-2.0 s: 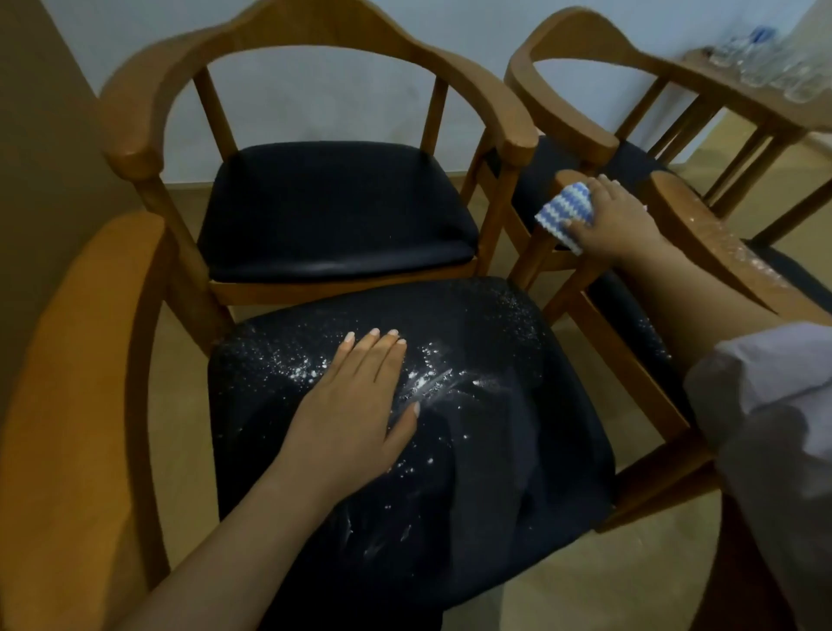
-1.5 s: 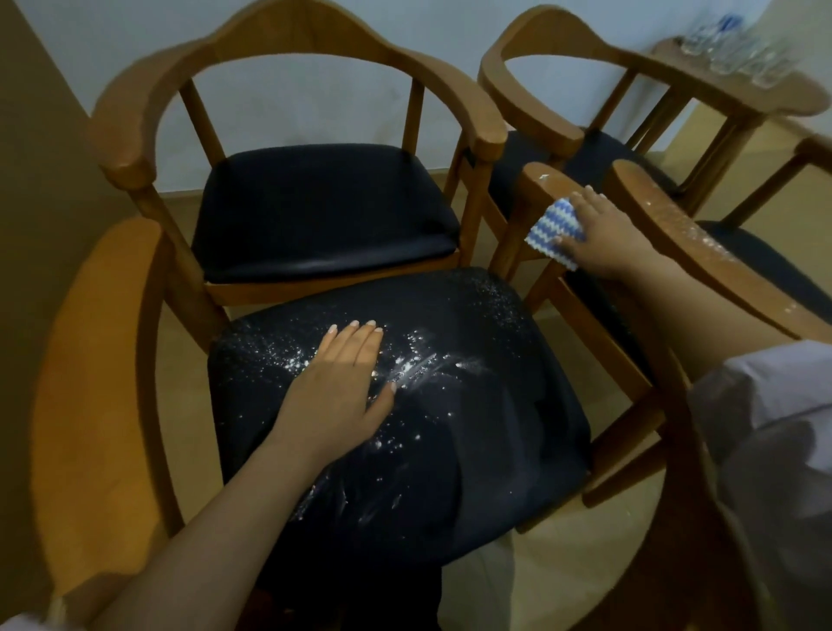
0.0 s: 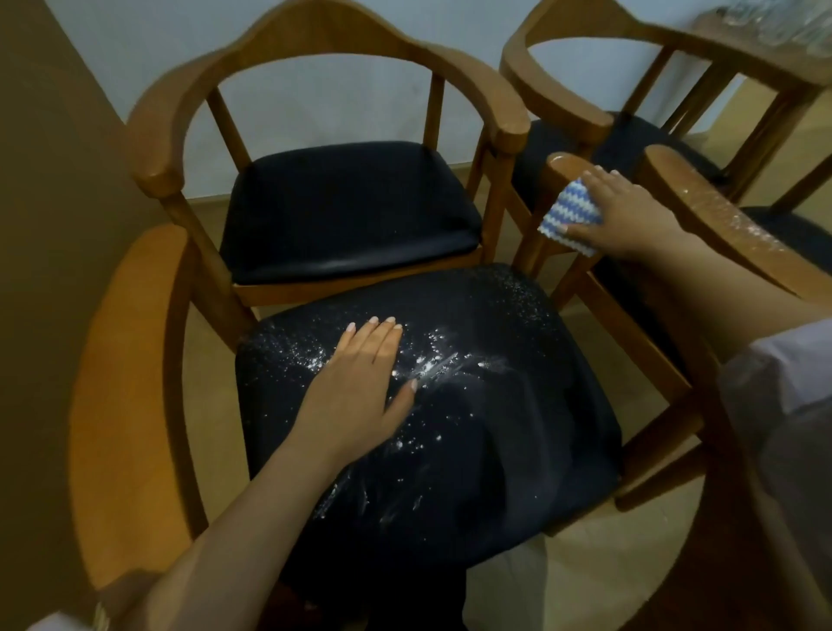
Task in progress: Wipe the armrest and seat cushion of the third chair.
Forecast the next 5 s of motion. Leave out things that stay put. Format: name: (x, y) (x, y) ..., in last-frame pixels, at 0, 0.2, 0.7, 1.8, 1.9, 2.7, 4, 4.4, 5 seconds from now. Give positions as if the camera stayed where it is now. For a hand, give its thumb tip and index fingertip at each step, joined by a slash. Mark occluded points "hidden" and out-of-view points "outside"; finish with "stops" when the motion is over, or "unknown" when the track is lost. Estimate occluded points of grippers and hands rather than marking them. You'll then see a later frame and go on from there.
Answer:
blue and white striped cloth: (571, 215) (569, 214) (531, 179) (380, 357) (355, 376) (313, 429) (299, 326) (302, 376) (289, 418)
left hand: (418, 377)/(398, 322) (419, 376)/(400, 322) (421, 378)/(403, 329) (261, 344)/(227, 293) (252, 340)/(218, 286) (227, 337)/(186, 284) (227, 344)/(194, 295) (229, 337)/(180, 277) (230, 339)/(187, 280)
right hand: (563, 227)/(585, 168) (564, 222)/(584, 167) (529, 180)/(542, 138) (380, 350)/(377, 316) (354, 369)/(349, 334) (308, 437)/(302, 396) (296, 331)/(299, 303) (299, 385)/(298, 348) (296, 412)/(274, 379)

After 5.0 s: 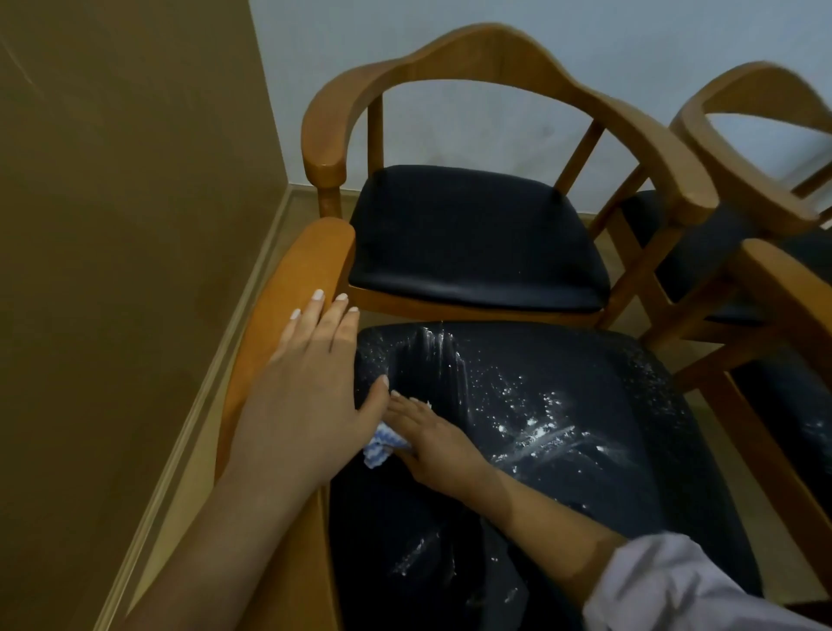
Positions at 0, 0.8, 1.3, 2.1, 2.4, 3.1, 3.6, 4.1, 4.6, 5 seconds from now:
blue and white striped cloth: (383, 444) (383, 327) (383, 446) (369, 395) (365, 379) (380, 363) (397, 401) (379, 330) (377, 317) (415, 367)
left hand: (394, 361)/(363, 284) (392, 365)/(364, 295) (400, 370)/(364, 291) (405, 369)/(371, 298) stops
right hand: (392, 440)/(378, 397) (380, 332)/(384, 316) (378, 452)/(371, 413) (358, 423)/(346, 388) (349, 373)/(342, 348) (374, 371)/(376, 340) (397, 414)/(404, 375) (381, 332)/(382, 310) (384, 320)/(385, 309) (425, 377)/(415, 351)

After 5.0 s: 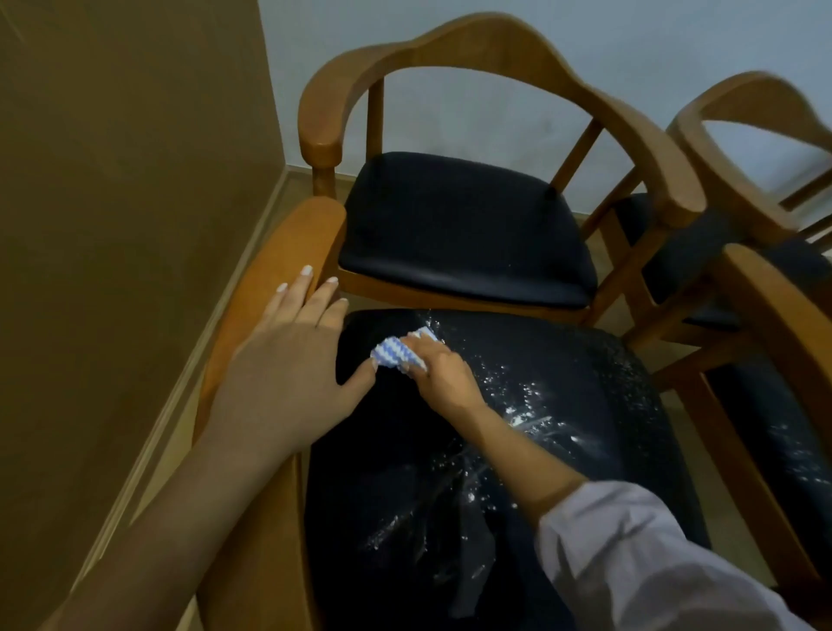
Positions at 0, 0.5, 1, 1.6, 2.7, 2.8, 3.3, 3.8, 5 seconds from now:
blue and white striped cloth: (399, 353) (416, 373) (415, 325) (413, 299) (455, 373) (456, 356) (452, 304) (468, 350) (495, 348)
right hand: (409, 362)/(400, 337) (430, 380)/(421, 353) (427, 330)/(417, 313) (420, 301)/(421, 292) (464, 385)/(460, 356) (464, 367)/(460, 341) (459, 308)/(464, 299) (472, 360)/(473, 335) (504, 359)/(501, 335)

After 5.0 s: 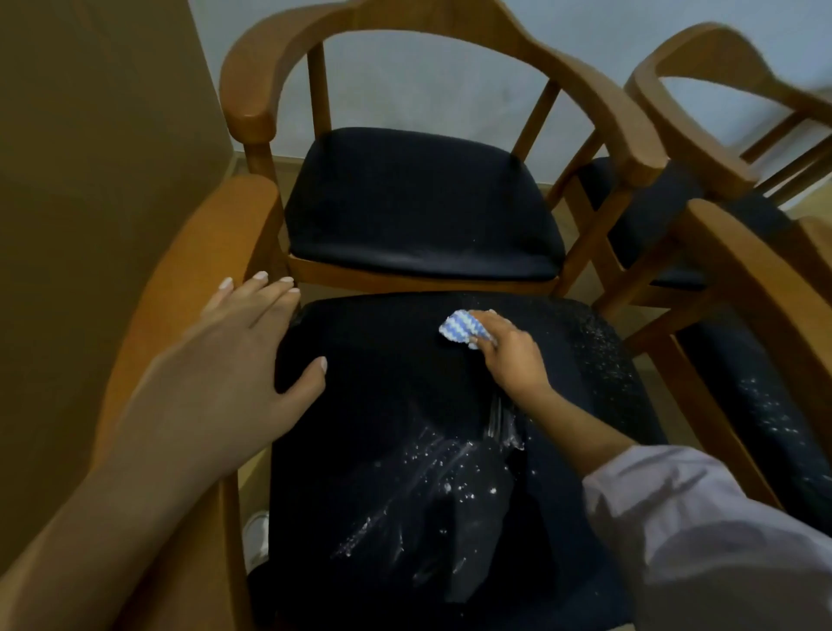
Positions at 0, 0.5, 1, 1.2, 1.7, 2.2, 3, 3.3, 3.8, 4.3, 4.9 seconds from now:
blue and white striped cloth: (465, 328) (460, 281) (474, 318) (490, 361) (514, 399) (505, 349) (496, 280) (502, 289) (531, 384) (539, 373) (538, 316)
left hand: (329, 359)/(303, 285) (333, 367)/(311, 296) (338, 362)/(314, 295) (341, 364)/(320, 287) (469, 322)/(448, 243) (494, 350)/(470, 272) (503, 340)/(480, 262) (503, 343)/(479, 268) (512, 356)/(489, 282) (521, 370)/(498, 296) (523, 365)/(502, 287)
right hand: (476, 338)/(471, 313) (467, 285)/(473, 276) (483, 327)/(484, 306) (497, 372)/(498, 343) (521, 415)/(516, 376) (515, 360)/(512, 330) (504, 284)/(505, 276) (510, 295)/(511, 281) (537, 400)/(537, 363) (546, 387)/(549, 353) (546, 329)/(548, 304)

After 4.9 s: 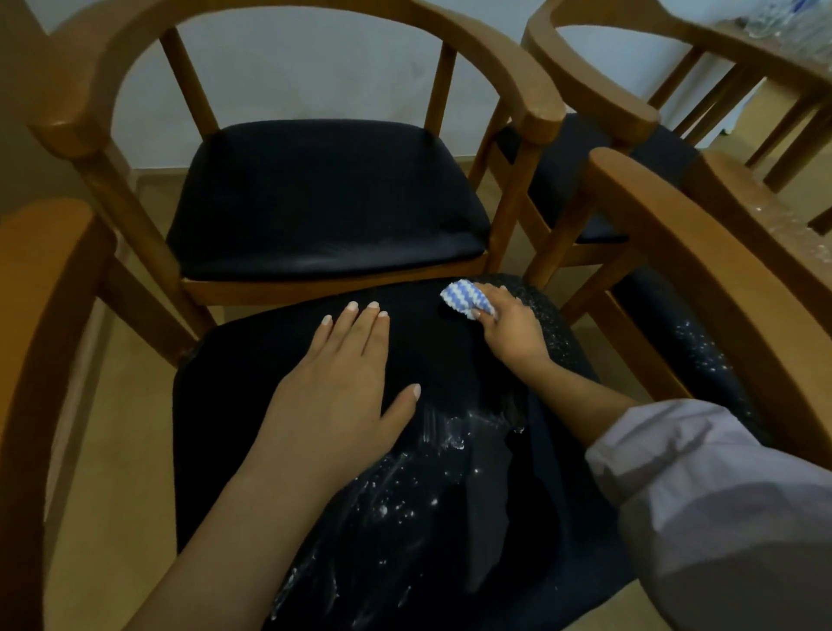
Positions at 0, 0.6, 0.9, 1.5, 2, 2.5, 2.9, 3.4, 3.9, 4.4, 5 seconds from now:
blue and white striped cloth: (465, 298) (462, 264) (465, 268) (498, 348) (512, 357) (529, 314) (540, 284) (543, 311) (540, 379) (539, 344) (544, 302)
left hand: (422, 368)/(388, 282) (406, 376)/(364, 326) (422, 358)/(383, 273) (423, 348)/(392, 273) (480, 395)/(451, 307) (444, 408)/(415, 366) (436, 400)/(409, 359) (439, 405)/(412, 374) (472, 382)/(464, 314) (448, 419)/(423, 388) (446, 414)/(419, 379)
right hand: (476, 310)/(475, 283) (473, 271)/(473, 261) (476, 275)/(477, 263) (508, 364)/(511, 332) (520, 372)/(531, 342) (538, 328)/(541, 304) (545, 298)/(551, 284) (550, 325)/(552, 305) (548, 399)/(553, 363) (547, 357)/(553, 329) (554, 313)/(556, 293)

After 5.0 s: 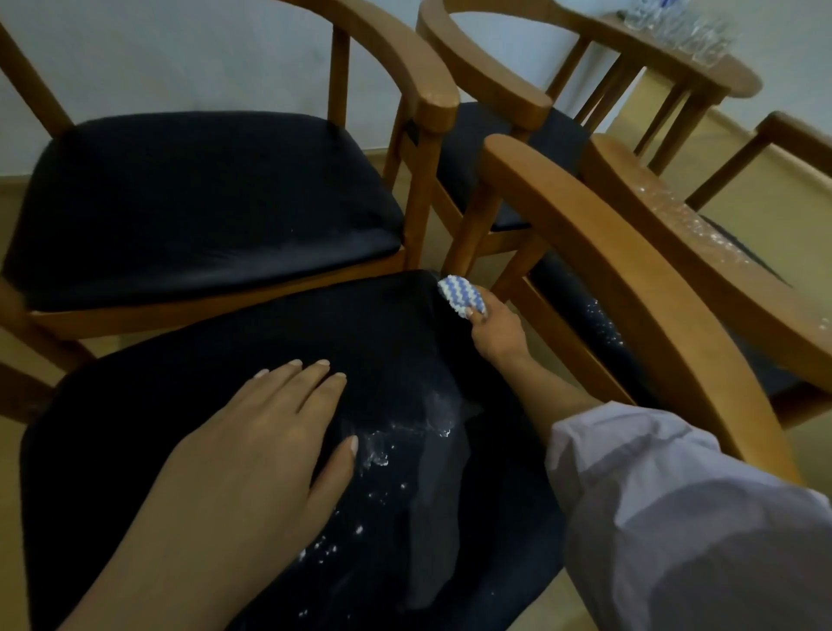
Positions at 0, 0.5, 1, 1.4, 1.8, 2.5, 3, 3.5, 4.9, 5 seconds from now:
blue and white striped cloth: (462, 295) (461, 290) (418, 345) (414, 307) (408, 265) (414, 267) (462, 331) (486, 371) (473, 320) (469, 332)
left hand: (344, 444)/(319, 403) (347, 442)/(324, 396) (347, 441)/(325, 402) (346, 439)/(328, 392) (352, 431)/(342, 387) (347, 448)/(334, 403) (354, 470)/(335, 426) (380, 425)/(369, 326) (317, 426)/(303, 350) (300, 442)/(284, 364)
right hand: (472, 306)/(472, 285) (466, 299)/(468, 282) (424, 359)/(429, 325) (424, 317)/(430, 293) (415, 269)/(417, 245) (426, 279)/(420, 256) (468, 356)/(463, 319) (496, 398)/(490, 353) (485, 333)/(483, 305) (482, 345)/(477, 315)

